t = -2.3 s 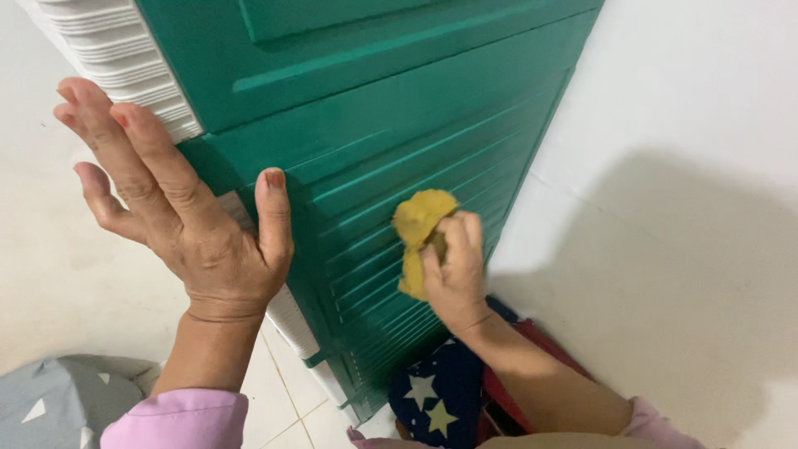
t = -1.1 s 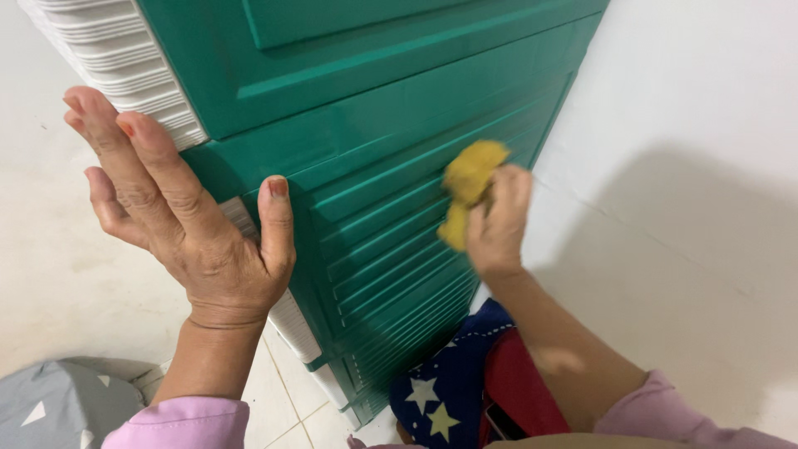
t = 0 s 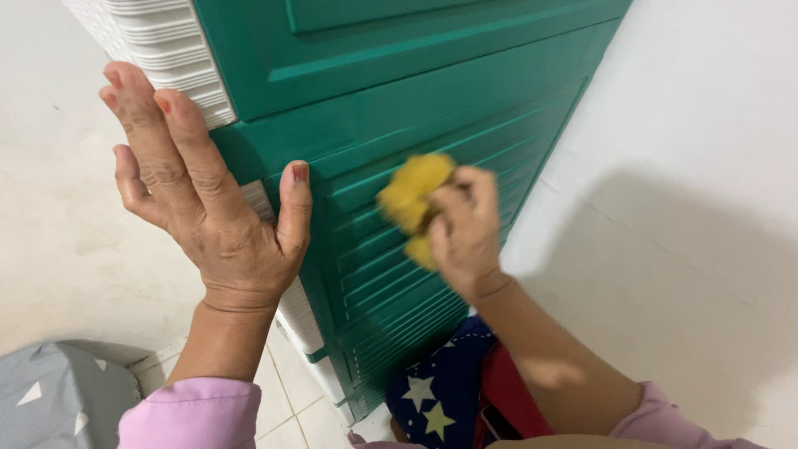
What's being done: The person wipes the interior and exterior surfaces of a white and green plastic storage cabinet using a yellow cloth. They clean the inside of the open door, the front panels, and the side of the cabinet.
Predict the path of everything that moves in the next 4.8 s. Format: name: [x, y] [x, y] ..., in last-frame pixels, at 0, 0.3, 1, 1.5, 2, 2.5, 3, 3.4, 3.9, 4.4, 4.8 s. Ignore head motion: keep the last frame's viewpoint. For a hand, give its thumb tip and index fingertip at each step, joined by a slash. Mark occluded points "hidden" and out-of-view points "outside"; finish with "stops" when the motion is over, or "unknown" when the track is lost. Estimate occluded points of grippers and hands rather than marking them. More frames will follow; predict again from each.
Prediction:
yellow cloth: [416, 202] [520, 153] [383, 209] [494, 155] [341, 197] [481, 153] [536, 159] [411, 236] [421, 239] [360, 292] [413, 263]
left hand: [291, 169]/[171, 98] [285, 169]/[154, 97] [289, 167]/[165, 98] [283, 166]/[158, 97] [292, 169]/[169, 100] [297, 175]/[173, 107] [291, 172]/[163, 115] [292, 201]/[204, 136] [278, 242]/[265, 201] [256, 245]/[258, 207] [276, 245]/[275, 201]
right hand: [443, 214]/[437, 191] [525, 149]/[549, 129] [410, 227]/[400, 203] [486, 157]/[516, 136] [353, 240]/[350, 205] [499, 177]/[502, 145] [531, 163]/[563, 140] [396, 251]/[420, 227] [431, 257]/[442, 226] [339, 316]/[368, 285] [407, 267]/[430, 249]

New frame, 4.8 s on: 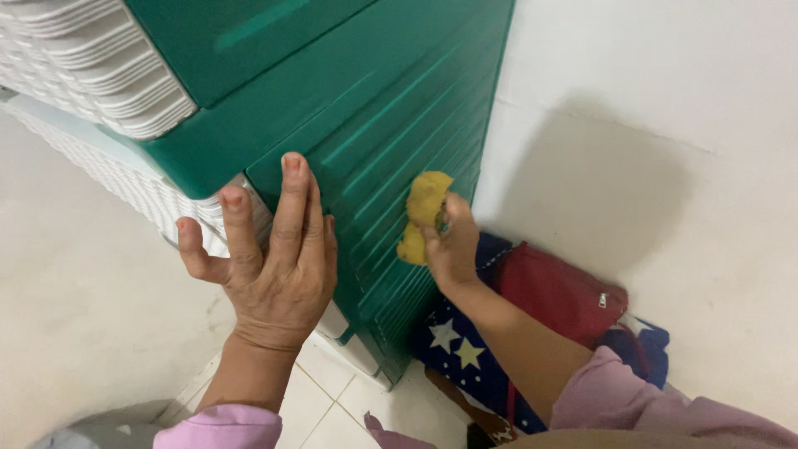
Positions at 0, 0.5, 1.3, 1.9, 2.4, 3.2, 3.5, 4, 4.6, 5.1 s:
yellow cloth: [423, 215] [488, 160] [376, 287] [397, 238] [406, 257] [368, 303] [436, 196] [367, 284] [481, 194] [417, 258]
left hand: [312, 220]/[297, 179] [317, 223]/[301, 186] [283, 230]/[280, 184] [271, 236]/[283, 194] [273, 238]/[288, 195] [274, 234]/[292, 191] [275, 236]/[293, 192] [276, 236]/[288, 193] [290, 235]/[292, 186] [291, 236]/[292, 184]
right hand: [418, 220]/[434, 196] [486, 163]/[496, 138] [371, 297]/[386, 265] [387, 252]/[410, 218] [403, 264]/[419, 233] [361, 316]/[373, 277] [435, 210]/[455, 182] [364, 307]/[371, 278] [479, 201]/[503, 180] [410, 272]/[425, 255]

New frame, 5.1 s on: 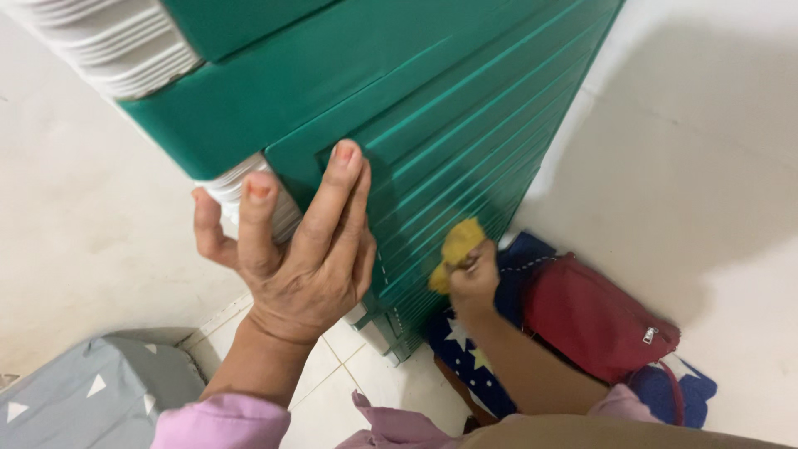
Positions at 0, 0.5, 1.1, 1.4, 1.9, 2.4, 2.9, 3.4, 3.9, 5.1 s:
yellow cloth: [456, 251] [390, 315] [389, 296] [371, 337] [401, 277] [417, 304] [387, 263] [464, 102] [458, 46] outside
left hand: [349, 220]/[358, 163] [306, 229]/[332, 179] [295, 238]/[321, 188] [292, 240]/[319, 192] [288, 238]/[317, 193] [291, 239]/[317, 193] [301, 224]/[318, 172] [349, 195]/[357, 142] [351, 99]/[292, 33] [421, 60]/outside
right hand: [447, 265]/[466, 249] [380, 332]/[397, 300] [382, 307]/[396, 285] [370, 346]/[381, 313] [401, 277]/[409, 251] [412, 308]/[418, 269] [385, 271]/[393, 244] [462, 126]/[516, 40] [460, 105]/[454, 24] outside

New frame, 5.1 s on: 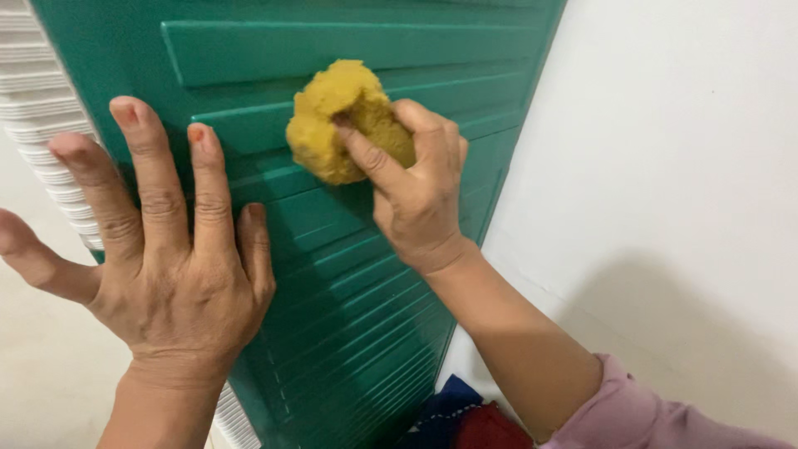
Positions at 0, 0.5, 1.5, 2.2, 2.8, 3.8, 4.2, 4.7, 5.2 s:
yellow cloth: [347, 127] [480, 147] [498, 124] [370, 109] [520, 148] [376, 174] [412, 179] [296, 230] [428, 181]
left hand: [247, 206]/[203, 139] [235, 194]/[195, 137] [251, 207]/[202, 145] [251, 216]/[200, 154] [244, 231]/[197, 169] [270, 271]/[216, 221] [269, 278]/[219, 225] stops
right hand: [374, 152]/[342, 123] [473, 176]/[480, 144] [488, 141]/[515, 102] [399, 146]/[374, 102] [508, 167]/[515, 155] [399, 199]/[377, 164] [420, 215]/[408, 169] [315, 254]/[282, 235] [442, 210]/[430, 174]

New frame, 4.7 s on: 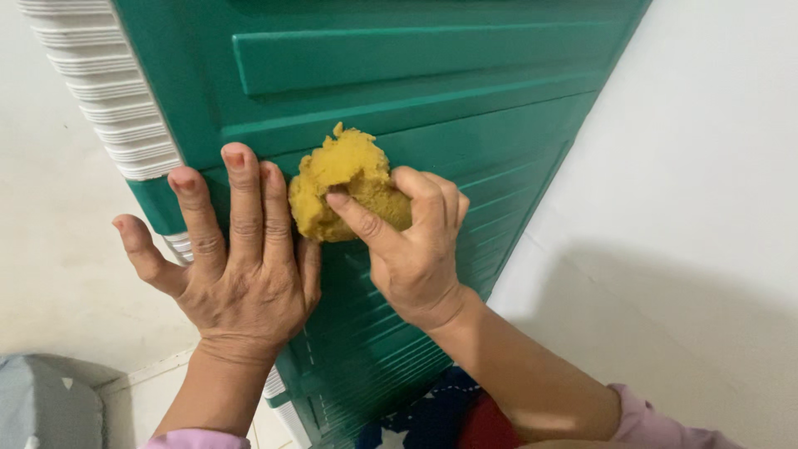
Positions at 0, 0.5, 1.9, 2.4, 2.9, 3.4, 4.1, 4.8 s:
yellow cloth: [345, 190] [483, 151] [483, 224] [480, 225] [472, 226] [472, 224] [494, 235] [386, 298]
right hand: [361, 216]/[332, 194] [492, 183]/[487, 143] [476, 248]/[484, 225] [497, 231]/[511, 206] [477, 248]/[480, 220] [462, 220]/[488, 209] [501, 233]/[519, 215] [394, 296]/[407, 280]

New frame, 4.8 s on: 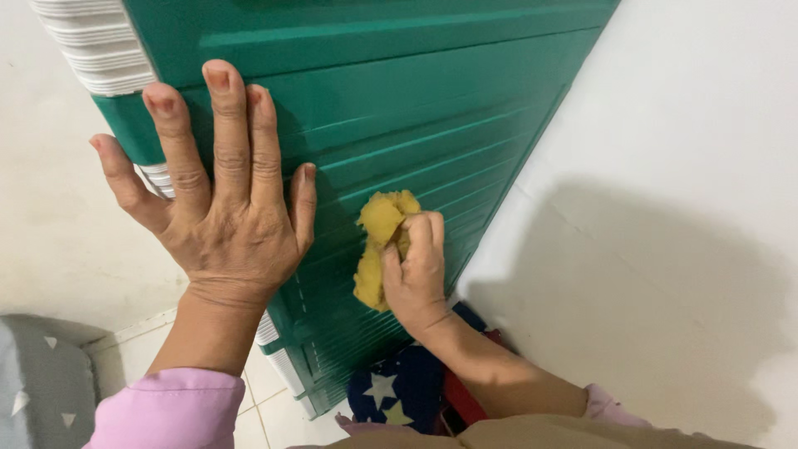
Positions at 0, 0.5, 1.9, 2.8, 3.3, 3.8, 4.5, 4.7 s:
yellow cloth: [382, 242] [481, 201] [384, 266] [427, 254] [464, 241] [406, 261] [450, 227] [417, 249]
right hand: [389, 241]/[402, 224] [489, 186]/[507, 176] [389, 259]/[410, 229] [430, 246]/[443, 230] [471, 228]/[499, 215] [408, 251]/[426, 234] [455, 218]/[472, 200] [418, 240]/[438, 220]

